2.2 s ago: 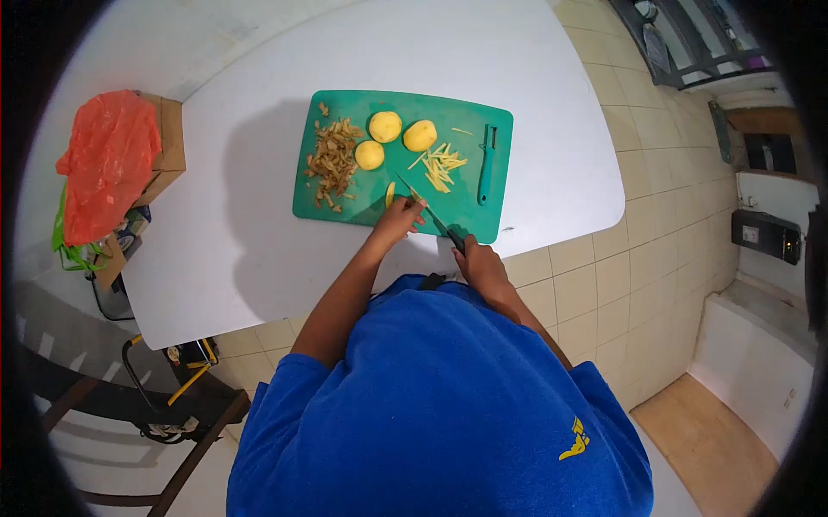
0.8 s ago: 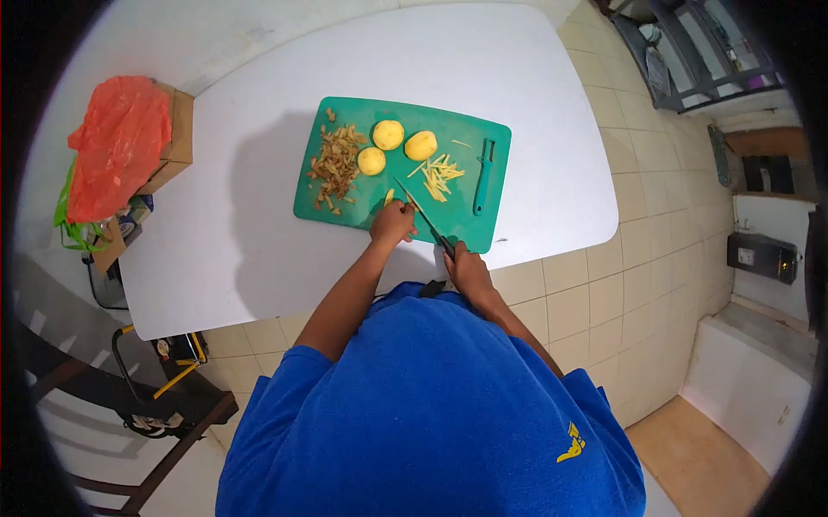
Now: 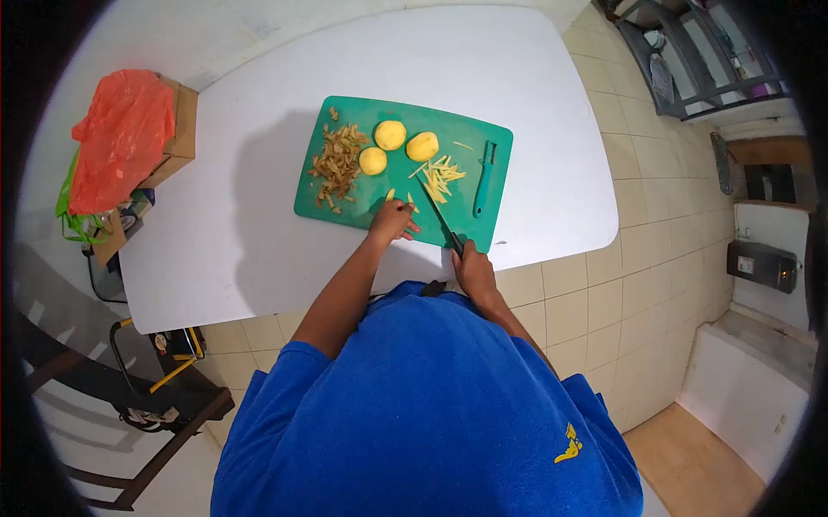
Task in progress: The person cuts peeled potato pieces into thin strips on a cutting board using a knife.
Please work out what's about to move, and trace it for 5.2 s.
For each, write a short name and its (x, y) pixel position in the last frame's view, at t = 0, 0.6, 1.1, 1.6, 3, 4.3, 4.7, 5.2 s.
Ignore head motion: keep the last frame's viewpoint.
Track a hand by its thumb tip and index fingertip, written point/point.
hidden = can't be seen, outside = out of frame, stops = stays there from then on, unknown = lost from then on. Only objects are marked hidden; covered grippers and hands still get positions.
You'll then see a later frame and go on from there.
black-handled kitchen knife: (441, 220) (424, 224) (423, 225) (421, 224) (422, 224) stops
left hand: (412, 203)/(414, 214) (410, 217)/(409, 208) (418, 210)/(411, 206) (420, 210)/(408, 207) (419, 207)/(402, 210) (416, 215)/(400, 203) (401, 232)/(407, 203) (399, 233)/(406, 205)
right hand: (453, 253)/(466, 252) (436, 258)/(450, 257) (432, 258)/(446, 258) (430, 260)/(443, 261) (431, 259)/(446, 259) (431, 257)/(445, 257) (432, 256)/(444, 254) (439, 258)/(454, 257)

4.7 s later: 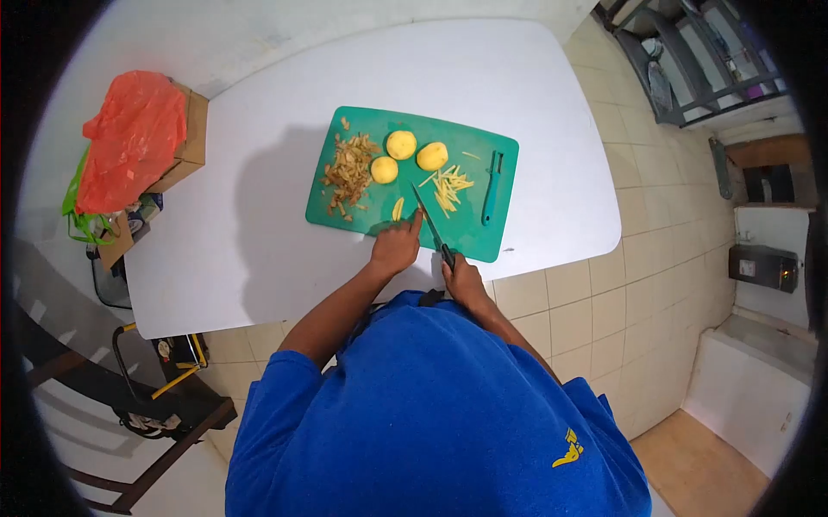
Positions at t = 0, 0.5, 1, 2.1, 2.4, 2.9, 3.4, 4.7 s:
black-handled kitchen knife: (433, 230) (439, 232) (444, 226) (523, 201) (510, 201) (480, 235) (447, 244) (445, 244)
peeled potato slice: (399, 208) (399, 208) (399, 208) (399, 208) (396, 204) (420, 223) stops
left hand: (413, 239)/(417, 211) (410, 240)/(417, 212) (410, 234)/(408, 207) (390, 205)/(383, 201) (395, 214)/(387, 210) (422, 227)/(414, 228) (418, 236)/(416, 232) (414, 223)/(416, 227)
right hand: (442, 262)/(454, 261) (449, 264)/(463, 263) (459, 257)/(472, 259) (531, 234)/(539, 237) (520, 234)/(528, 236) (493, 255)/(503, 251) (466, 268)/(479, 260) (464, 269)/(477, 262)

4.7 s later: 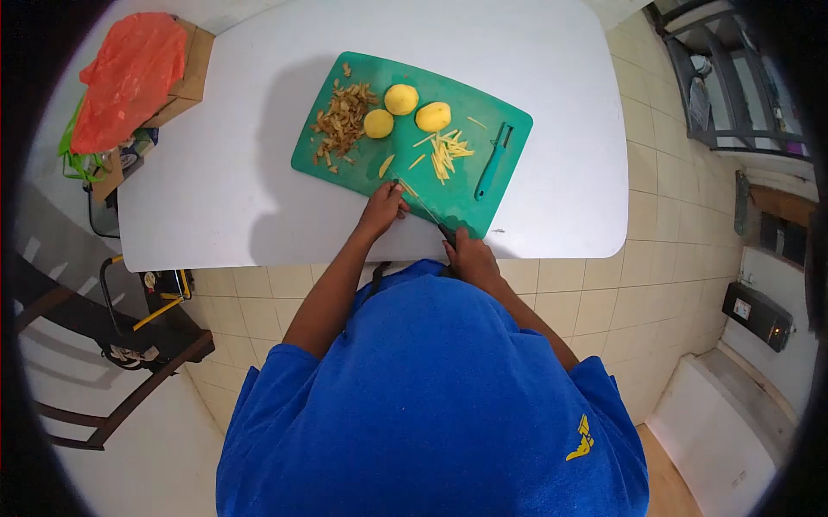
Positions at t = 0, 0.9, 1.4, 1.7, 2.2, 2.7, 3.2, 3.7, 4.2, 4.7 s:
left hand: (400, 185)/(404, 189) (402, 184)/(402, 189) (405, 182)/(403, 188) (405, 182)/(402, 190) (403, 186)/(399, 192) (410, 221)/(401, 190) (415, 227)/(402, 191) (416, 228)/(401, 191) (412, 219)/(401, 192) (414, 219)/(405, 194)

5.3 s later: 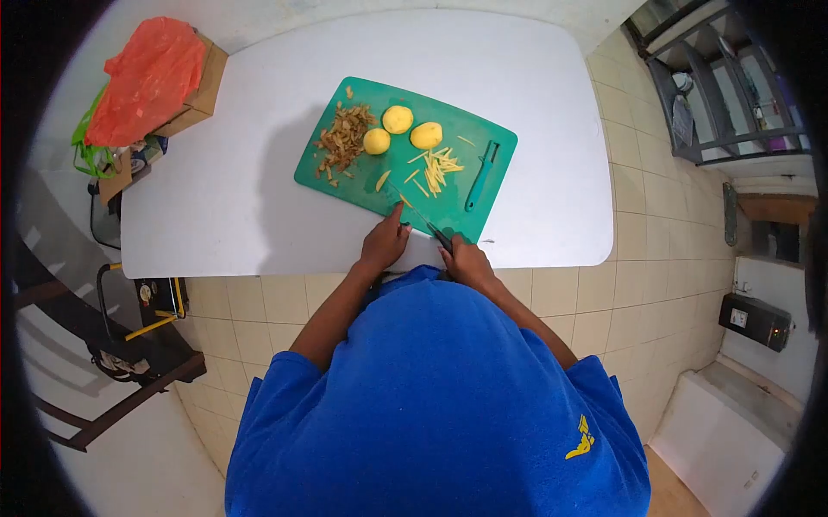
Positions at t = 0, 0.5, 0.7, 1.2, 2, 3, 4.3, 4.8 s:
left hand: (409, 229)/(399, 203) (410, 230)/(400, 204) (409, 232)/(402, 206) (410, 231)/(403, 206) (401, 214)/(388, 211) (398, 187)/(387, 200) (382, 187)/(370, 186) (374, 183)/(365, 181)
right hand: (441, 249)/(455, 246) (439, 250)/(454, 246) (439, 250)/(454, 246) (438, 249)/(453, 242) (441, 252)/(454, 245) (435, 251)/(450, 247) (439, 251)/(454, 248) (461, 259)/(477, 260)

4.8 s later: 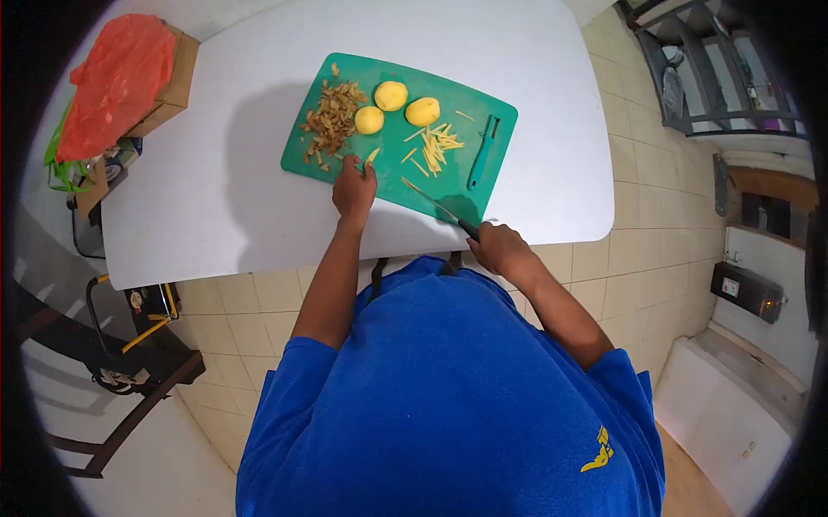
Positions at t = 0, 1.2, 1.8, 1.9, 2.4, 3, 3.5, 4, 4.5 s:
black-handled kitchen knife: (442, 209) (499, 185) (500, 185) (499, 185) (504, 184) (448, 183) (404, 179) stops
peeled potato slice: (410, 184) (407, 171) (418, 153) hidden hidden hidden hidden hidden hidden
left hand: (369, 165)/(359, 164) (407, 178)/(406, 170) (432, 143)/(425, 151) (431, 140)/(426, 149) (394, 125)/(383, 125) (387, 177)/(380, 174) (384, 178)/(377, 169) (387, 159)/(380, 170) (389, 162)/(373, 172)
right hand: (469, 243)/(485, 243) (515, 224)/(523, 230) (513, 221)/(519, 230) (511, 222)/(516, 229) (516, 219)/(522, 226) (463, 212)/(477, 214) (423, 208)/(438, 201) stops

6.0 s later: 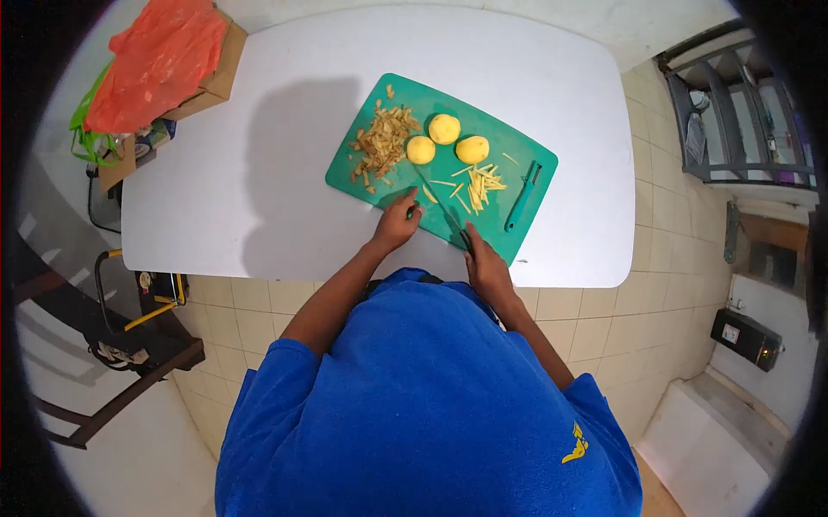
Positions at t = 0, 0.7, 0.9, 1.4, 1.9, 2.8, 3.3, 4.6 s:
left hand: (420, 207)/(415, 192) (423, 181)/(418, 196) (423, 181)/(417, 197) (424, 181)/(418, 197) (426, 177)/(415, 198) (423, 179)/(417, 202) (422, 177)/(415, 200) (415, 210)/(407, 199)

